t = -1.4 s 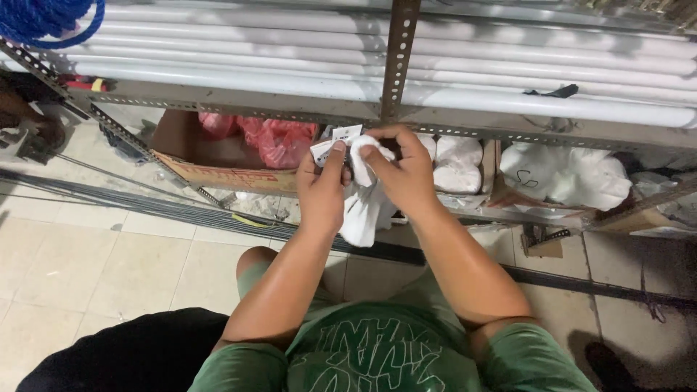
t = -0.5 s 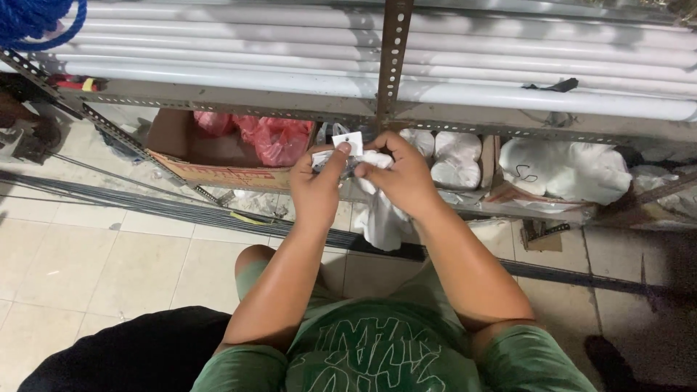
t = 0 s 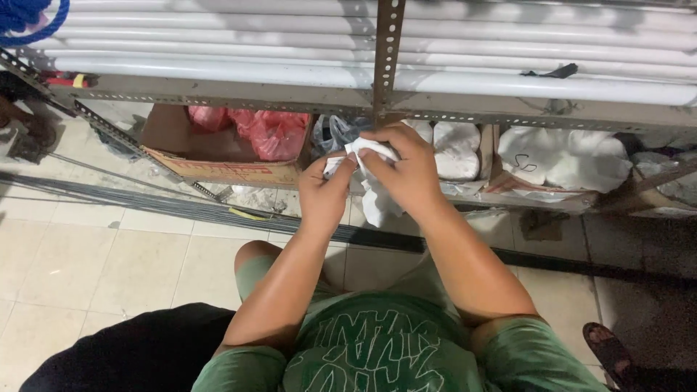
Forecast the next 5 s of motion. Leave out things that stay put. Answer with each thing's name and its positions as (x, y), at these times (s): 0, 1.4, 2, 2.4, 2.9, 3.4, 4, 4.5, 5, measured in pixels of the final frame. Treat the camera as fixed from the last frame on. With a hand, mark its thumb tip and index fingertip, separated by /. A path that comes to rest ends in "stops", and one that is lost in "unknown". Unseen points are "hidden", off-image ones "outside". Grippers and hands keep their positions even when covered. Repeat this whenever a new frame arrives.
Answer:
white cloth rag: (372, 180) (360, 236) (361, 216) (363, 197) (368, 207) (373, 206) (354, 184) (194, 107) (152, 77)
bunch of small white-labeled hardware packets: (333, 166) (331, 191) (324, 197) (330, 198) (331, 195) (316, 189) (270, 151) outside outside
small hardware packet with white label: (353, 151) (352, 178) (342, 182) (345, 186) (350, 187) (338, 173) (299, 127) outside outside
left hand: (352, 155)/(353, 157) (348, 178)/(348, 181) (337, 188)/(341, 189) (343, 189)/(346, 189) (349, 184)/(346, 186) (331, 178)/(327, 182) (295, 132)/(290, 136) outside outside
right hand: (365, 147)/(364, 134) (351, 189)/(355, 184) (360, 193)/(359, 185) (361, 185)/(359, 174) (370, 165)/(353, 170) (373, 178)/(369, 178) (302, 129)/(316, 129) outside outside

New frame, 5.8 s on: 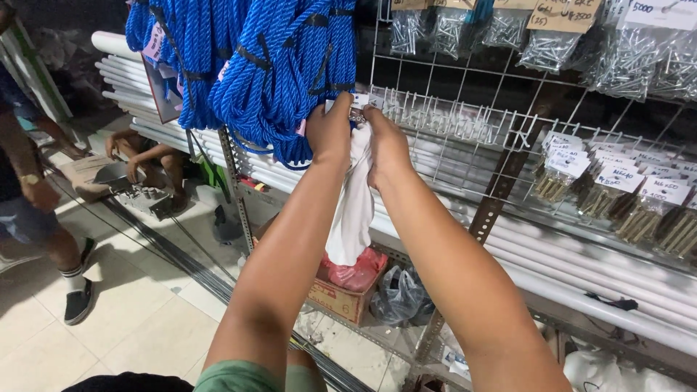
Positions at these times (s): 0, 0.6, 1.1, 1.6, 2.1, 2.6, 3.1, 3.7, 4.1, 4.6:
white cloth rag: (352, 201) (362, 206) (380, 208) (402, 257) (455, 363) (451, 349) (448, 379) (447, 376) (452, 373) (441, 369)
bunch of small white-labeled hardware packets: (329, 106) (335, 110) (349, 118) (364, 176) (411, 325) (417, 336) (415, 341) (410, 337) (420, 343) (421, 340)
small hardware packet with white label: (359, 105) (364, 112) (373, 108) (373, 108) hidden hidden hidden hidden hidden hidden
small hardware packet with white label: hidden hidden hidden hidden (422, 329) (429, 337) (434, 344) (441, 346) (440, 348) (439, 340)
left hand: (353, 98)/(343, 104) (359, 102)/(352, 110) (367, 104)/(361, 112) (352, 160)/(367, 168) (421, 331)/(424, 332) (441, 344)/(433, 341) (428, 340)/(425, 345) (420, 340)/(422, 343) (436, 344)/(433, 346) (435, 338)/(436, 346)
right hand: (367, 110)/(362, 116) (365, 118)/(363, 123) (376, 132)/(374, 133) (410, 194)/(409, 193) (460, 313)/(465, 317) (449, 341)/(447, 331) (442, 346)/(447, 341) (448, 347)/(457, 331) (451, 343)/(452, 343) (443, 345)/(444, 336)

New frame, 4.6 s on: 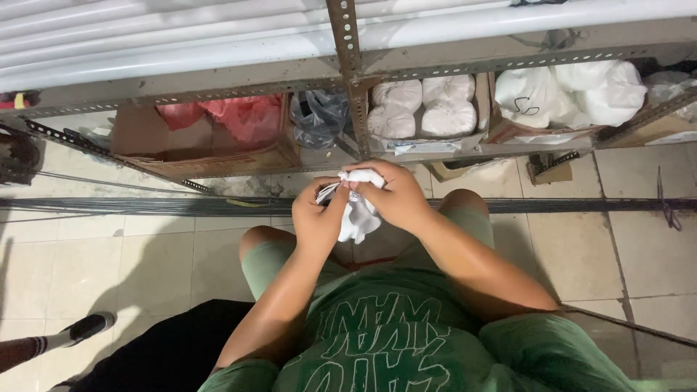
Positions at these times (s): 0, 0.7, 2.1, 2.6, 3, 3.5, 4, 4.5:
white cloth rag: (358, 209) (367, 189) (375, 188) (359, 205) (371, 194) (367, 212) (360, 204) (373, 210)
bunch of small white-labeled hardware packets: (326, 193) (357, 194) (333, 191) (329, 189) (323, 189) (326, 196) (329, 188) (327, 189)
left hand: (340, 181)/(345, 187) (355, 177)/(359, 175) (357, 188)/(349, 191) (341, 182)/(347, 184) (340, 178)/(341, 181) (350, 183)/(344, 187) (346, 178)/(345, 189) (343, 173)/(344, 192)
right hand: (351, 183)/(349, 171) (355, 153)/(355, 160) (354, 181)/(367, 180) (361, 176)/(355, 172) (364, 183)/(356, 162) (357, 182)/(358, 180) (383, 168)/(344, 172) (353, 185)/(369, 184)

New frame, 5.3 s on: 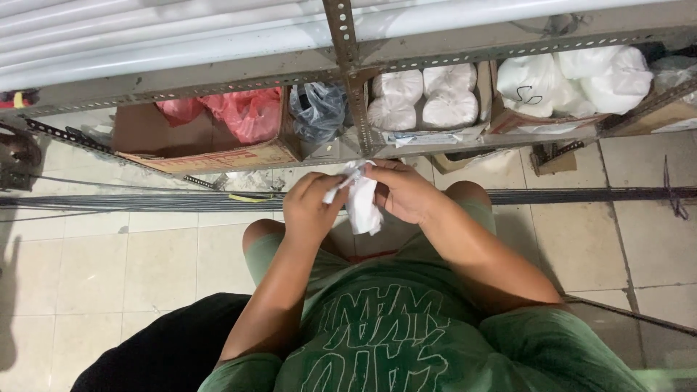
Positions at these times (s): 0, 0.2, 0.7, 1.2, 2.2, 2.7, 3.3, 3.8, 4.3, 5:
white cloth rag: (363, 201) (365, 192) (354, 172) (356, 189) (365, 202) (359, 192) (371, 195) (372, 179) (341, 180) (34, 112)
bunch of small white-labeled hardware packets: (332, 194) (305, 179) (319, 175) (321, 176) (320, 180) (317, 172) (316, 176) (326, 180) (242, 160) outside
small hardware packet with white label: (348, 177) (322, 161) (334, 160) (334, 162) (343, 163) (340, 155) (340, 157) (351, 165) (287, 126) outside
left hand: (343, 181)/(340, 178) (316, 168)/(318, 175) (338, 170)/(337, 184) (335, 170)/(333, 194) (342, 168)/(340, 180) (338, 160)/(332, 172) (336, 164)/(337, 180) (346, 170)/(341, 174) (278, 141)/(270, 140) outside
right hand: (365, 164)/(356, 169) (368, 157)/(360, 163) (349, 171)/(345, 167) (356, 186)/(352, 180) (357, 167)/(364, 166) (359, 165)/(348, 162) (373, 150)/(362, 158) (358, 165)/(366, 163) (294, 134)/(296, 114) outside

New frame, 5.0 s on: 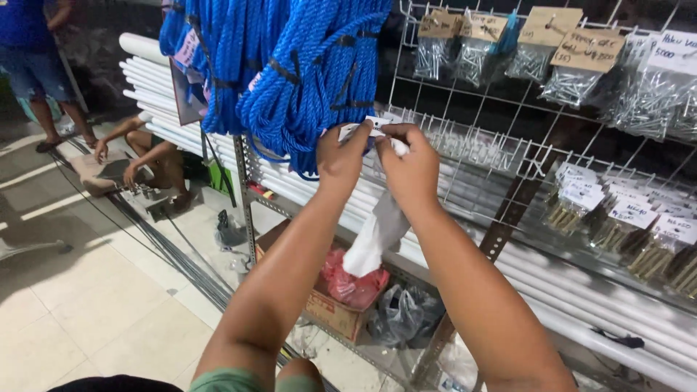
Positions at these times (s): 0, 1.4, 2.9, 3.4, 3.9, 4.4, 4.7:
white cloth rag: (376, 231) (398, 246) (452, 374) (463, 384) outside (456, 356) (464, 391)
bunch of small white-labeled hardware packets: (346, 132) (364, 134) (432, 341) (427, 338) (433, 350) (428, 350) (428, 354)
left hand: (372, 118)/(366, 126) (386, 126)/(375, 126) (457, 344)/(446, 348) (433, 336)/(440, 343) (446, 353)/(444, 355) (442, 354)/(444, 357) (438, 355)/(439, 358)
right hand: (382, 138)/(387, 128) (389, 164)/(386, 146) (468, 354)/(468, 348) (475, 354)/(472, 352) (468, 352)/(466, 364) (470, 366)/(456, 344) (484, 366)/(464, 353)

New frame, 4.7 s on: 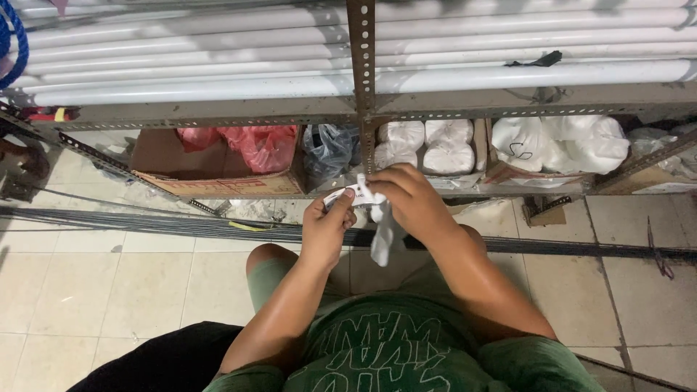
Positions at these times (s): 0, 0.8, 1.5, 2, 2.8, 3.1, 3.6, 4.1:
white cloth rag: (380, 220) (375, 237) (366, 236) (367, 227) (362, 221) (358, 217) (364, 222) (370, 227)
bunch of small white-labeled hardware packets: (340, 197) (337, 198) (342, 208) (337, 208) (340, 209) (314, 195) (337, 203) (333, 201)
left hand: (349, 194)/(353, 193) (352, 187)/(349, 185) (361, 203)/(361, 203) (349, 205)/(349, 203) (344, 201)/(354, 198) (329, 185)/(331, 186) (357, 199)/(355, 195) (351, 194)/(353, 193)
right hand: (393, 182)/(368, 184) (380, 190)/(375, 186) (382, 189)/(375, 186) (385, 188)/(379, 190) (365, 205)/(369, 193) (376, 194)/(373, 187) (378, 192)/(367, 183) (382, 187)/(376, 187)

